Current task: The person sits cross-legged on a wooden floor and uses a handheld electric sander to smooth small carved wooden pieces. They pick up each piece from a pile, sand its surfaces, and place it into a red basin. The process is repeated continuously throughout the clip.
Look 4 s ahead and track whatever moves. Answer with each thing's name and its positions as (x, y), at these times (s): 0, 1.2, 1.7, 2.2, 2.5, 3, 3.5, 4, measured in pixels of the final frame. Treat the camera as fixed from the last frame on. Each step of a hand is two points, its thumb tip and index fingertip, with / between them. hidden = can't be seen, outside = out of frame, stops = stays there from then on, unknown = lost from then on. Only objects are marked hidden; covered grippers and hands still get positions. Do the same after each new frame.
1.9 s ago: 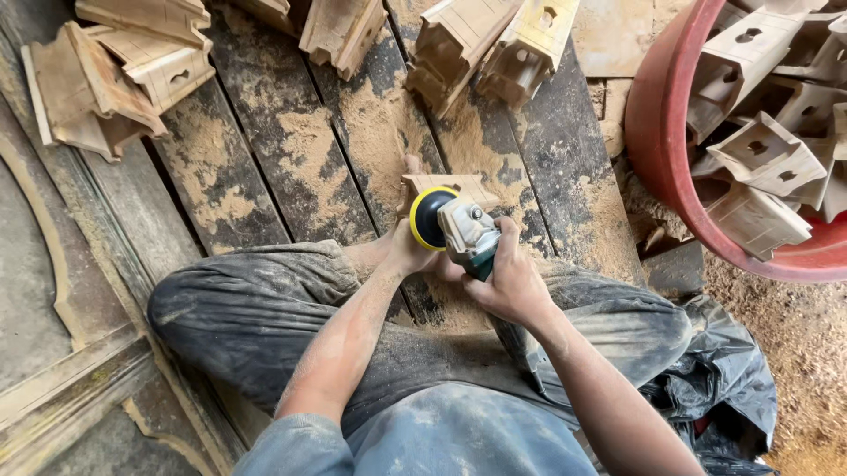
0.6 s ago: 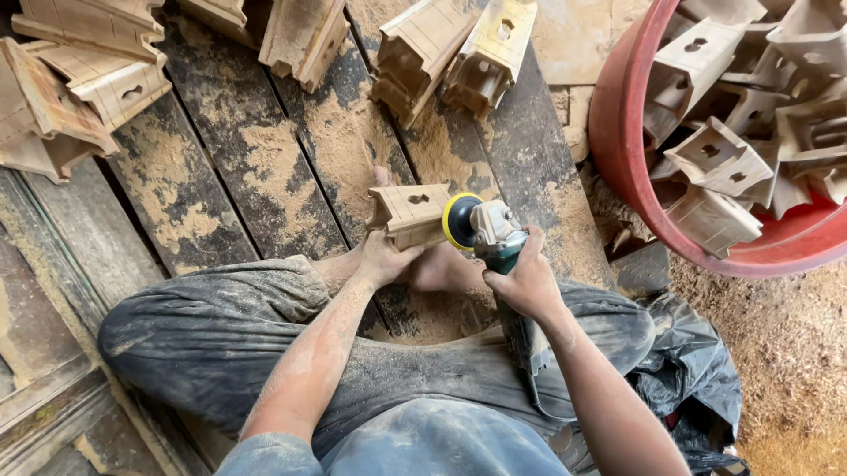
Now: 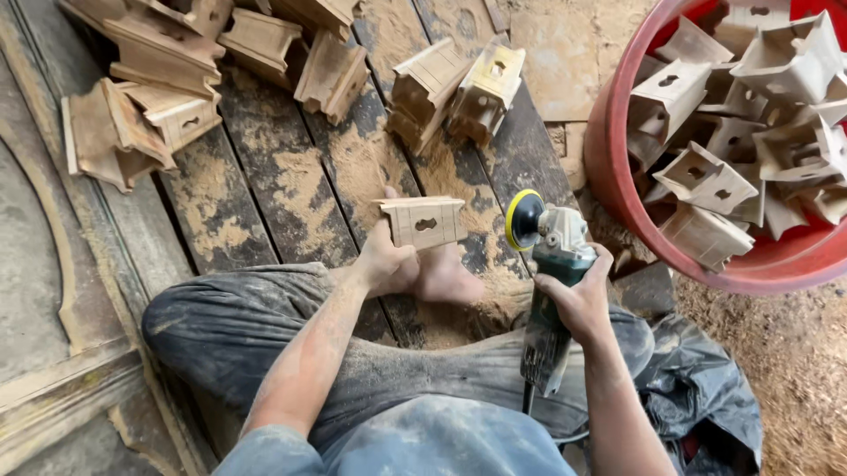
green electric sander with yellow disc: (559, 271) (503, 261) (558, 284) (558, 281) (553, 276) (557, 276) (551, 282) (575, 300)
pale carved wooden piece: (423, 221) (423, 230) (427, 219) (446, 51) (450, 54) (442, 50) stops
brown carved wooden piece: (331, 77) (331, 77) (331, 77) (331, 77) (331, 77) (330, 74) (325, 174) (422, 254)
left hand: (426, 251)/(404, 202) (420, 261)/(415, 247) (445, 233)/(448, 200) (457, 48)/(443, 34) (443, 58)/(431, 66) (333, 87)/(325, 99) (327, 175)/(314, 135) (450, 247)/(480, 220)
right hand: (536, 271)/(589, 242) (489, 268)/(517, 231) (547, 287)/(574, 264) (549, 285)/(573, 264) (542, 283)/(565, 261) (545, 285)/(554, 265) (538, 292)/(561, 264) (560, 307)/(588, 284)

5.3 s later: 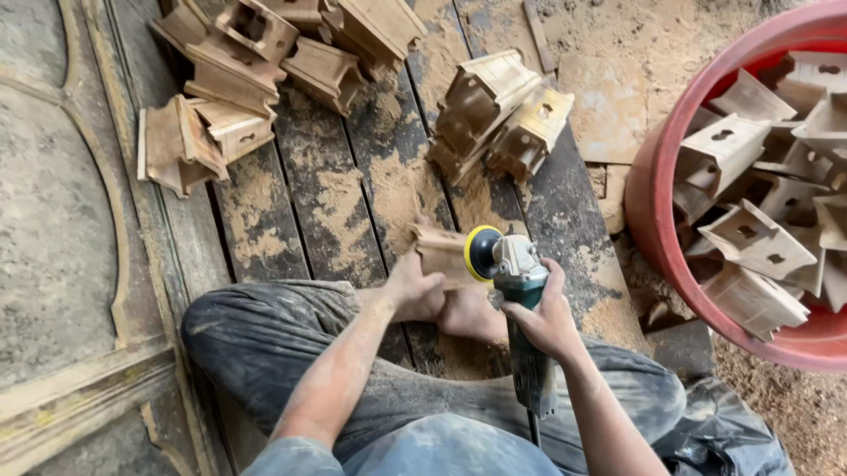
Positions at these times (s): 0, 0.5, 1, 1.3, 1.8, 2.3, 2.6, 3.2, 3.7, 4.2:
green electric sander with yellow disc: (521, 294) (475, 286) (473, 285) (485, 292) (510, 289) (550, 287) (568, 302) (509, 304) (481, 295) (506, 290)
left hand: (445, 270)/(436, 250) (451, 285)/(446, 266) (460, 275)/(450, 277) (448, 281)/(440, 282) (451, 276)/(446, 270) (451, 279)/(447, 263) (444, 259)/(445, 257) (458, 286)/(454, 274) (451, 283)/(444, 284) (460, 270)/(449, 271)
right hand: (501, 303)/(540, 257) (455, 301)/(485, 250) (458, 303)/(486, 258) (471, 304)/(500, 259) (493, 303)/(527, 267) (529, 293)/(571, 271) (548, 304)/(599, 285) (486, 319)/(523, 273) (463, 311)/(493, 262) (489, 306)/(522, 265)

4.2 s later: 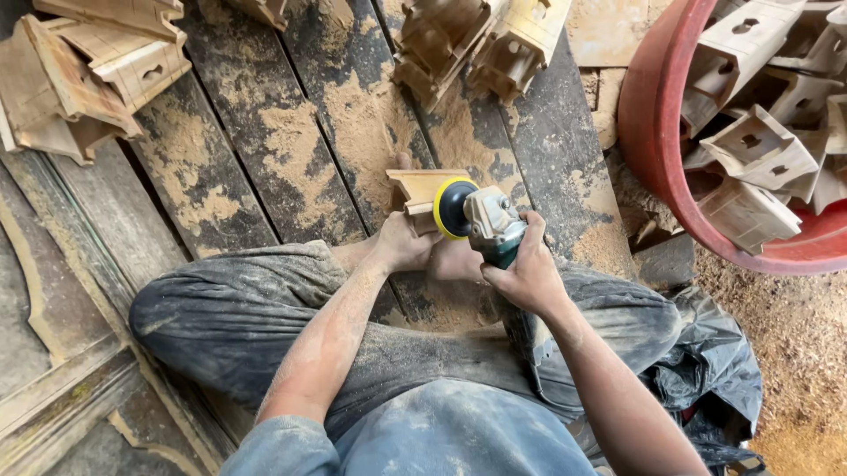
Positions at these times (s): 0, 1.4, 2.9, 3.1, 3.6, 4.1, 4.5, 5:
green electric sander with yellow disc: (503, 249) (542, 275) (495, 253) (506, 252) (536, 240) (570, 275) (556, 272) (480, 277)
brown carved wooden piece: (429, 197) (443, 212) (423, 199) (423, 202) (429, 202) (434, 224) (431, 211) (420, 211)
left hand: (449, 228)/(436, 227) (429, 247)/(419, 208) (431, 238)/(427, 223) (438, 238)/(429, 219) (433, 240)/(421, 215) (435, 251)/(429, 220) (432, 250)/(415, 218) (437, 251)/(426, 236)
right hand: (486, 268)/(519, 219) (520, 290)/(566, 240) (477, 269)/(513, 222) (487, 264)/(525, 220) (514, 250)/(556, 219) (547, 278)/(597, 253) (534, 286)/(584, 243) (462, 297)/(494, 239)

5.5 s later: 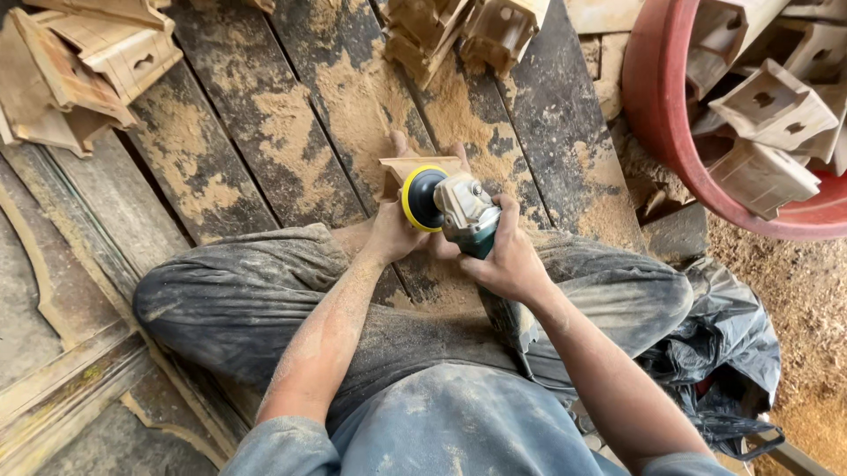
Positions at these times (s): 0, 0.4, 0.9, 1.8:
green electric sander with yellow disc: (479, 238) (495, 234) (516, 228) (597, 264)
brown carved wooden piece: (418, 184) (419, 187) (421, 188) (431, 166)
left hand: (431, 224)/(424, 215) (439, 224)/(434, 204) (435, 219)/(432, 197) (413, 191)/(418, 143)
right hand: (464, 258)/(490, 203) (480, 251)/(511, 199) (498, 239)/(533, 196) (573, 265)/(619, 242)

